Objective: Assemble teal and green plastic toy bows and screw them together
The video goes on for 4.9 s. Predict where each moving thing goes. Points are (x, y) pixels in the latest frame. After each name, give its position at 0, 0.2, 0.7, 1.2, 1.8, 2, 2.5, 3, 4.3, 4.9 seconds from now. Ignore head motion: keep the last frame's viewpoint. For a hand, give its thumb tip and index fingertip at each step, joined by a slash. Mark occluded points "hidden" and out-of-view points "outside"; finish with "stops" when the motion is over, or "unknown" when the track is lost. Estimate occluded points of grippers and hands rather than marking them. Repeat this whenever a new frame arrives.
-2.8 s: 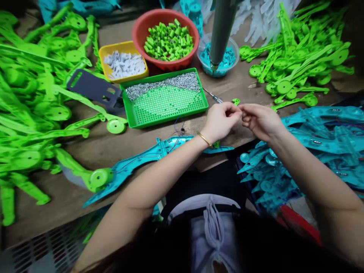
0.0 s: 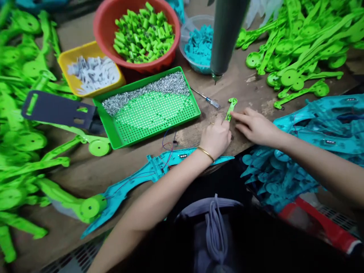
green bow limb half, hollow side up: (228, 116) (231, 116) (226, 129) (225, 129) (227, 131) (227, 131) (227, 131) (226, 130) stops
left hand: (228, 130)/(226, 127) (226, 133)/(226, 127) (219, 137)/(223, 135) (219, 134)/(220, 137) (222, 140)/(223, 139) (221, 142)/(223, 140) (220, 145)/(222, 141) (218, 145)/(221, 142) (214, 145)/(219, 141) (214, 146)/(218, 141)
right hand: (237, 125)/(228, 116) (239, 122)/(231, 111) (226, 146)/(224, 137) (222, 141)/(222, 137) (228, 142)/(224, 139) (228, 141)/(224, 139) (227, 140)/(226, 141) (224, 140)/(221, 141) (224, 141)/(222, 141) (222, 145)/(220, 141)

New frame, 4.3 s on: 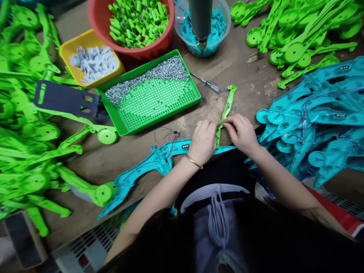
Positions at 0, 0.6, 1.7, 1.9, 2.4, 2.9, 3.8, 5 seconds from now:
left hand: (215, 129)/(220, 126) (215, 130)/(219, 126) (222, 135)/(221, 134) (222, 134)/(224, 128) (223, 136)/(226, 124) (224, 136)/(226, 125) (221, 134)/(225, 125) (203, 141)/(201, 137)
right hand: (225, 124)/(223, 125) (223, 128)/(221, 126) (230, 118)/(228, 119) (231, 119)/(229, 119) (231, 119)/(228, 120) (229, 119)/(230, 120) (228, 113)/(231, 106) (220, 129)/(215, 125)

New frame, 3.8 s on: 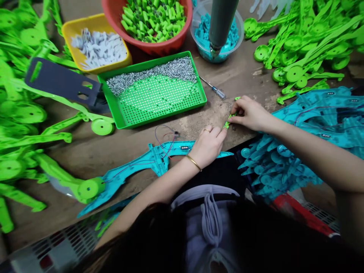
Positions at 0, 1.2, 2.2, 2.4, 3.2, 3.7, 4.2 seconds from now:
green bow limb half, hollow side up: (227, 124) (223, 122) (222, 123) (220, 124) (223, 119) (225, 114) (225, 118)
teal bow body with wires: (156, 158) (152, 158) (155, 158) (154, 157) (152, 158) (149, 158) (146, 160)
left hand: (221, 139)/(225, 131) (204, 144)/(202, 140) (205, 137)/(210, 139) (198, 141)/(205, 141) (188, 145)/(196, 145) (183, 145)/(193, 144) (179, 146)/(190, 146)
right hand: (229, 120)/(233, 114) (221, 135)/(217, 130) (217, 134)/(218, 136) (216, 133)/(218, 135) (204, 143)/(201, 141) (200, 140)/(197, 138) (196, 148)/(193, 147)

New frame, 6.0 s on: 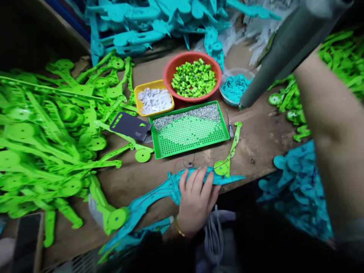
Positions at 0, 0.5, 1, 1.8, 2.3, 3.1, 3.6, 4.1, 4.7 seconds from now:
green bow limb half, hollow side up: (231, 154) (231, 154) (230, 156) (234, 161) (234, 161) (236, 156) (240, 151) (236, 156) (235, 155)
translucent plastic blade insert: hidden (288, 153) (244, 159) (239, 162) (239, 162) (242, 161) (244, 157) (242, 165) (242, 165)
left hand: (216, 185)/(214, 175) (237, 190)/(224, 165) (234, 193)/(222, 170) (234, 196)/(225, 172) (233, 195)/(232, 177) (234, 191)/(230, 174) (241, 176)/(238, 167) (240, 176)/(238, 167) (240, 174)/(237, 162)

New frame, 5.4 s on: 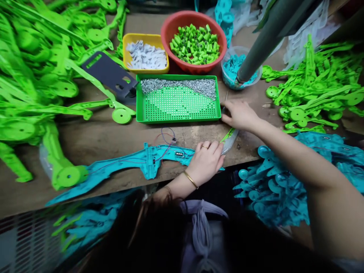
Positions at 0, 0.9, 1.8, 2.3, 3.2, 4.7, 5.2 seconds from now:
small hand screwdriver: (225, 105) (235, 125) (238, 119) (232, 120) (240, 115) (246, 95) (246, 95)
right hand: (223, 116)/(220, 107) (234, 115)/(236, 122) (234, 111)/(238, 114) (226, 116)/(230, 118) (233, 112)/(238, 114) (273, 91)/(272, 87) (291, 76)/(292, 68)

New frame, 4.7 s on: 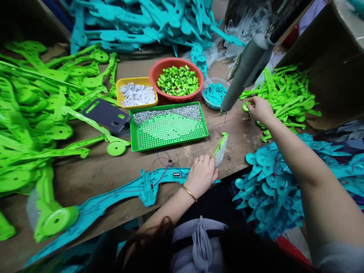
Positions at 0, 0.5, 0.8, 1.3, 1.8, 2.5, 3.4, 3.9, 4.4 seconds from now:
green bow limb half, hollow side up: (218, 149) (220, 146) (221, 146) (220, 145) (221, 145) (221, 147) (211, 162) (217, 148) (217, 149)
teal bow body with wires: (147, 186) (147, 186) (147, 186) (147, 186) (147, 186) (147, 186) (154, 182) stops
translucent plastic blade insert: (221, 153) (222, 152) (222, 153) (221, 153) (222, 152) (222, 153) (213, 169) hidden hidden
green bow limb cover with disc: hidden hidden hidden hidden hidden hidden (226, 150) (216, 154) (216, 154)
left hand: (215, 168)/(213, 159) (218, 167)/(216, 155) (220, 168)/(216, 155) (220, 167)/(217, 154) (221, 166)/(217, 154) (221, 167)/(217, 155) (205, 178)/(203, 169) (205, 184)/(195, 169) (205, 184)/(195, 169)
right hand: (248, 106)/(247, 102) (259, 92)/(259, 86) (268, 93)/(270, 90) (305, 109)/(296, 109) (288, 103)/(279, 98) (290, 104)/(288, 106) (217, 172)/(208, 154) (208, 179)/(199, 163) (208, 180)/(201, 162)

